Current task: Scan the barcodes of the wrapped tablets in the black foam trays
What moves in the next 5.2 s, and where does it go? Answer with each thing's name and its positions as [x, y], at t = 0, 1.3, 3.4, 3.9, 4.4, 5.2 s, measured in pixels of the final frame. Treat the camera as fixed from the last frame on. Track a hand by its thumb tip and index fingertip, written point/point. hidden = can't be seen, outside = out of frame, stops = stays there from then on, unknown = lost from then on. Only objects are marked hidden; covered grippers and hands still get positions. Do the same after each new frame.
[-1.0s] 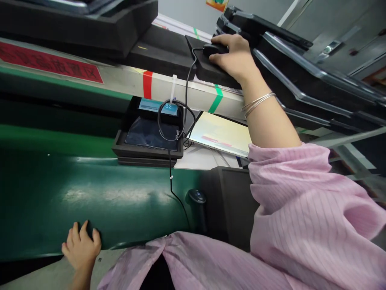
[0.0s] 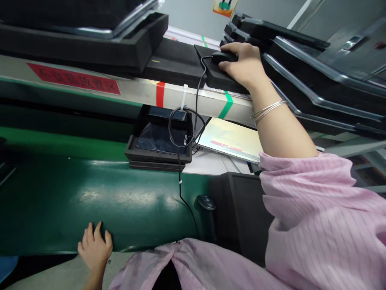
black wired mouse: [225, 58] [229, 61] [238, 65] stops
stack of plastic-wrapped tablets: [78, 14] hidden outside [49, 88] [128, 225] [146, 210]
plastic-wrapped black tablet: hidden hidden outside hidden [162, 214] [171, 197]
right hand: [221, 63]/[228, 50] [227, 64]/[228, 52] outside unknown

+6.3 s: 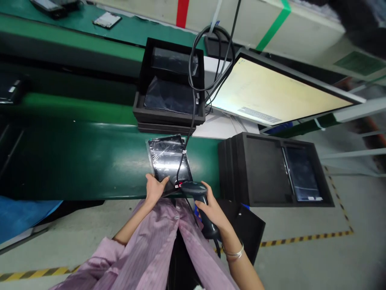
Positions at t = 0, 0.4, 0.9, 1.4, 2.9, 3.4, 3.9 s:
handheld barcode scanner: [200, 200] [200, 200] [202, 203] [197, 195] [213, 166] stops
stack of plastic-wrapped tablets: [169, 164] [169, 166] [149, 157] [135, 162] [152, 175] [170, 168] [167, 166]
left hand: [167, 177]/[155, 175] [168, 177]/[156, 176] [146, 167]/[138, 158] [131, 173]/[125, 166] [146, 184]/[139, 175] [165, 175]/[158, 168] [161, 164]/[157, 162]
right hand: [197, 201]/[201, 182] [197, 203]/[201, 182] [199, 204]/[204, 185] [194, 196]/[199, 178] [181, 168]/[186, 157] [187, 164]/[184, 155] unknown

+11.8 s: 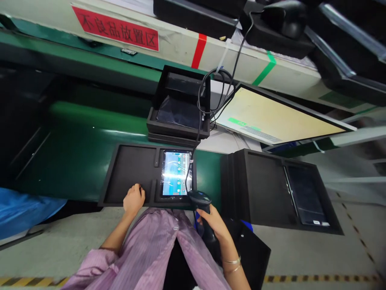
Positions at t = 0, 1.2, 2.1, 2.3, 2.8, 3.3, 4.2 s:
black wired mouse: [285, 16] [285, 16] [285, 16] [276, 14] [277, 17] [291, 13] [291, 13]
handheld barcode scanner: [203, 209] [191, 211] [217, 180] stops
right hand: [197, 209]/[200, 207] [186, 210]/[188, 206] outside [274, 10]/outside [278, 17]/[280, 17] [296, 11]/outside [199, 191]/[194, 187]

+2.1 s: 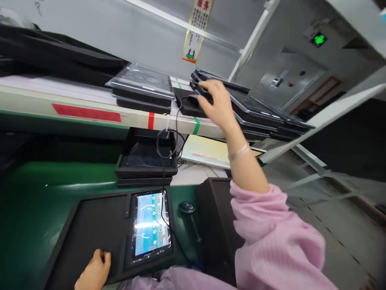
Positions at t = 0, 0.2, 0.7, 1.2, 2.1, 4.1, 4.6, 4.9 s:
black foam tray: [115, 238] [109, 240] [111, 236] [112, 235] [115, 233] [127, 231] [83, 278] outside
wrapped tablet with white labels: [151, 223] [151, 223] [151, 223] [151, 223] [154, 217] [152, 220] [134, 232] [113, 205]
right hand: [200, 100]/[198, 88] [191, 97]/[192, 88] [195, 99]/[197, 98] [198, 101]/[205, 93] [173, 232]/[168, 228] [172, 225]/[171, 217] [163, 225]/[164, 222] [168, 192]/[164, 185]

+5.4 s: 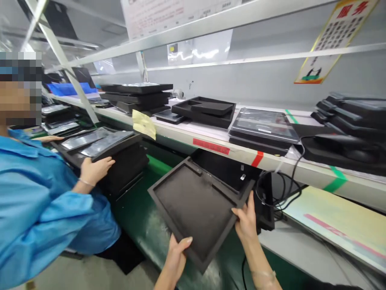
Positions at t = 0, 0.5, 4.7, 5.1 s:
black foam tray: [204, 197] [239, 198] [244, 192] [244, 192]
bundle of wrapped black tablets: hidden hidden outside [180, 239]
left hand: [186, 234]/[181, 223] [210, 182]/[211, 179] [379, 99]/[347, 105] [161, 270]/[154, 247]
right hand: [235, 203]/[250, 190] [264, 192]/[264, 188] outside [213, 252]/[215, 232]

